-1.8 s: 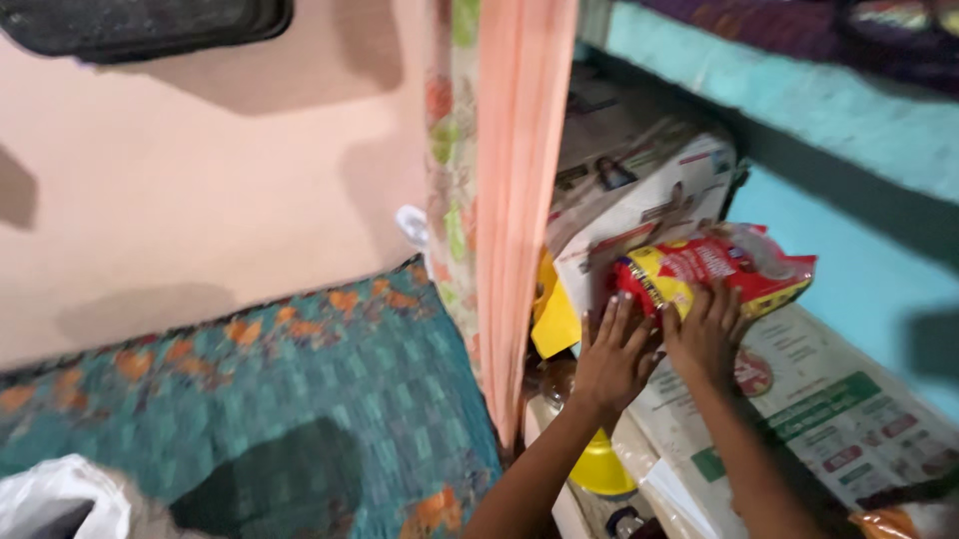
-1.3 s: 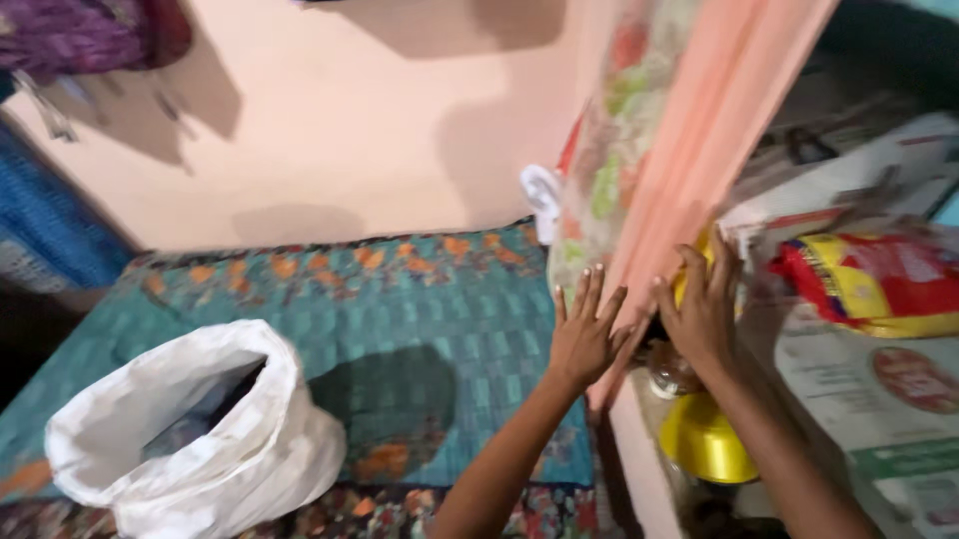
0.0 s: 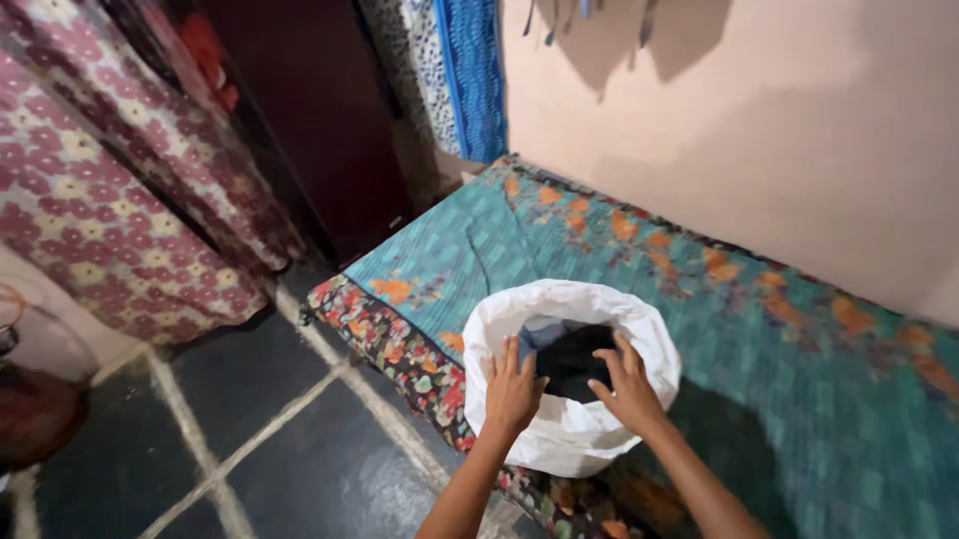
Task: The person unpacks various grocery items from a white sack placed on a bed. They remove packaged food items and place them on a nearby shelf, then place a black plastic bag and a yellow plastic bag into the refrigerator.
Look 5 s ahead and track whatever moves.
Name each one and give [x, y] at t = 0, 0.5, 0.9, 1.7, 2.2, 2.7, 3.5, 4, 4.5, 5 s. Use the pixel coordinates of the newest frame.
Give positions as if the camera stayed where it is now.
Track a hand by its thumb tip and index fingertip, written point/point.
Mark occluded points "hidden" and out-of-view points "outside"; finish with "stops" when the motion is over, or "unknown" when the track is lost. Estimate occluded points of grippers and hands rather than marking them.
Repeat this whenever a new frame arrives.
white woven sack: [571, 374] [569, 388] [563, 400] [569, 401] [575, 399] [574, 400] [574, 387] stops
green, white and tan food packet: hidden [572, 408] [572, 408] [572, 408] [568, 411] [567, 414] [561, 373] [561, 341] [626, 405] outside
left hand: [546, 380]/[532, 353] [527, 429]/[523, 403] [512, 467]/[509, 419] [521, 445]/[508, 417] [544, 443]/[538, 422] [543, 448]/[537, 432] [540, 431]/[528, 405] [544, 369]/[546, 353] [585, 372]/[602, 367] [766, 467]/[785, 473]
right hand: [591, 383]/[597, 352] [575, 433]/[562, 384] [577, 465]/[572, 436] [594, 473]/[601, 470] [582, 433]/[574, 415] [582, 424]/[582, 426] [586, 378]/[590, 371] [590, 330]/[596, 328] [677, 386]/[691, 396] outside/[891, 517]

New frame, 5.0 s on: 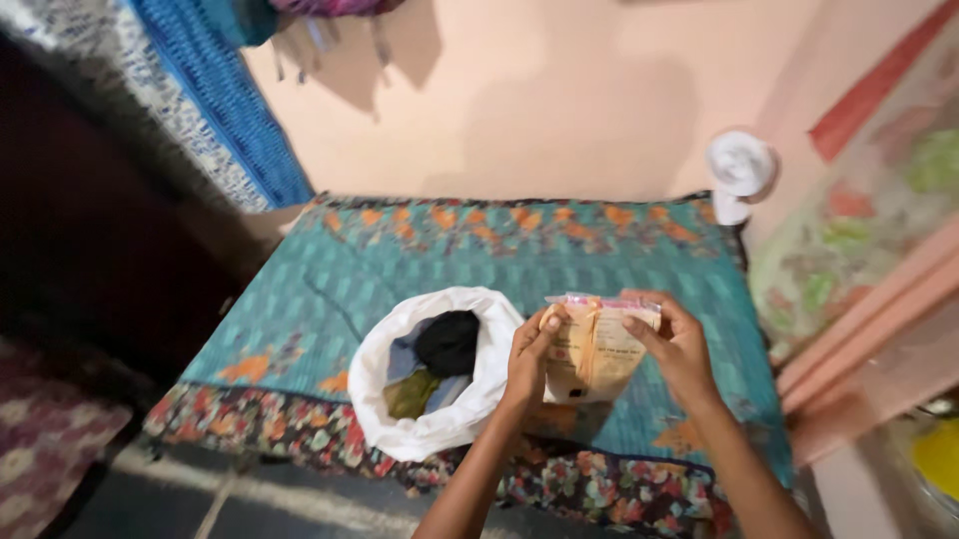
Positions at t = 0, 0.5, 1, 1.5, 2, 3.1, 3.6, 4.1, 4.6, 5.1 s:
green, white and tan food packet: [593, 349] [794, 390] outside outside outside outside outside outside outside outside
left hand: [556, 318]/[570, 316] [787, 361]/[800, 363] outside outside outside outside outside outside outside outside
right hand: [624, 321]/[624, 305] [876, 344]/[882, 352] outside outside outside outside outside outside outside outside

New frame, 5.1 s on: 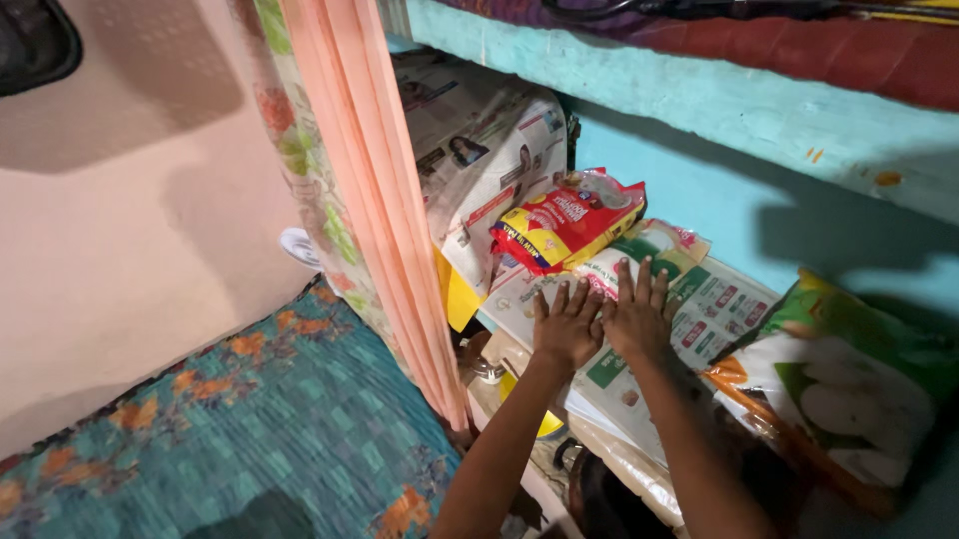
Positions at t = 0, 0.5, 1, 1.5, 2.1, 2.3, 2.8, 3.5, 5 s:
left hand: [597, 320]/[599, 292] [569, 341]/[549, 305] [305, 510]/[255, 484] outside outside outside outside outside outside
right hand: [607, 300]/[626, 260] [579, 315]/[609, 279] [364, 456]/[370, 401] outside outside outside outside outside outside

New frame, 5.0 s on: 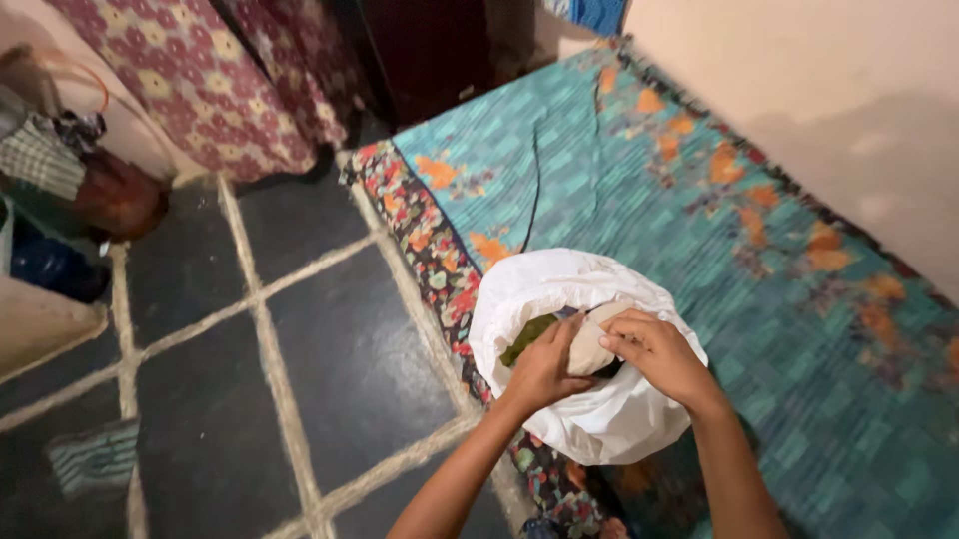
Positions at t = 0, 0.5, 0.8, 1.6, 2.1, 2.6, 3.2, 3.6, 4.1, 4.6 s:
clear bag of pale grain: [595, 338] [656, 393] [730, 472] outside hidden hidden hidden hidden hidden hidden
left hand: [596, 383]/[583, 317] [628, 406]/[638, 359] [690, 482]/[705, 419] outside unknown
right hand: [604, 343]/[605, 340] [745, 382]/[738, 357] [756, 534]/[810, 454] outside unknown

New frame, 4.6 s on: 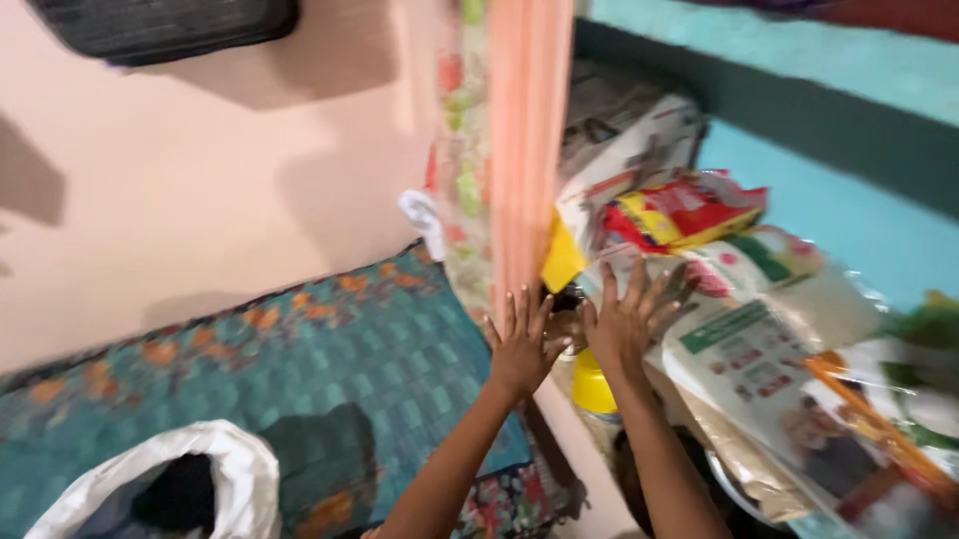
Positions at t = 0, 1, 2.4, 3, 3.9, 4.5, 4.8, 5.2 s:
white woven sack: [162, 487] [162, 487] [156, 524] [142, 518] [110, 484] [107, 490] [93, 499] [95, 530]
left hand: [569, 343]/[547, 296] outside outside [173, 524]/[148, 519] [65, 485]/[60, 473] [62, 534]/[70, 492] [83, 534]/[97, 507] outside
right hand: [585, 304]/[609, 264] outside/[225, 521] [255, 536]/[251, 527] [187, 525]/[185, 491] [185, 451]/[150, 436] [174, 455]/[157, 426] [133, 463]/[105, 420] [128, 481]/[140, 476]

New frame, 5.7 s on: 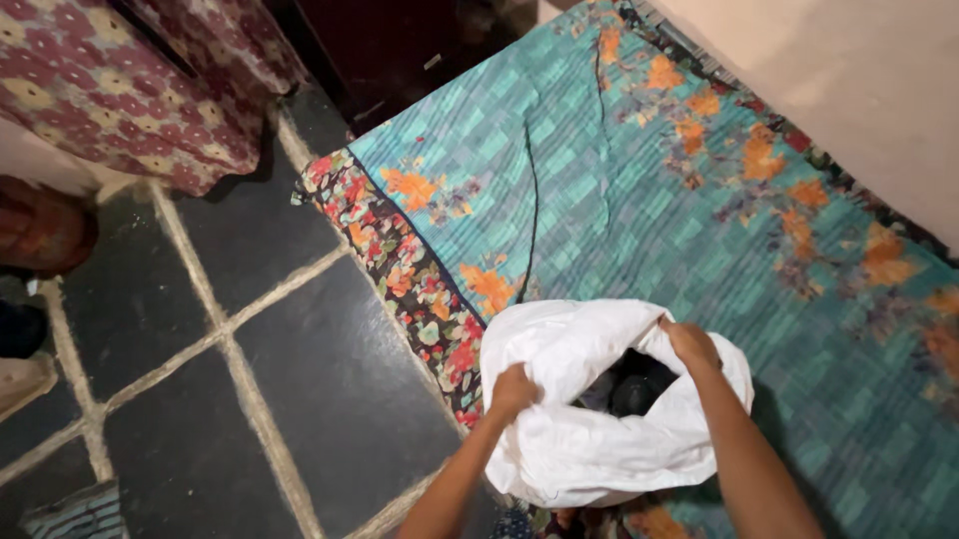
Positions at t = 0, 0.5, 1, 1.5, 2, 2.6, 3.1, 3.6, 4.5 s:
white woven sack: [611, 401] [596, 388] [611, 400] [615, 405] [612, 399] [637, 447] [631, 434] [629, 436] [645, 404]
left hand: [541, 383]/[524, 357] [491, 342]/[484, 309] [511, 414]/[494, 403] [547, 422]/[521, 429] [531, 438]/[546, 422] [584, 498]/[556, 474] [662, 367]/[656, 356] [693, 350]/[638, 341] [627, 338]/[644, 324]
right hand: [659, 312]/[680, 327] [548, 427]/[516, 394] [550, 510]/[540, 479] [623, 453]/[675, 428] [644, 411]/[693, 412] [730, 468]/[694, 451] [697, 479]/[712, 460] [691, 453]/[714, 411] [720, 437]/[736, 431]

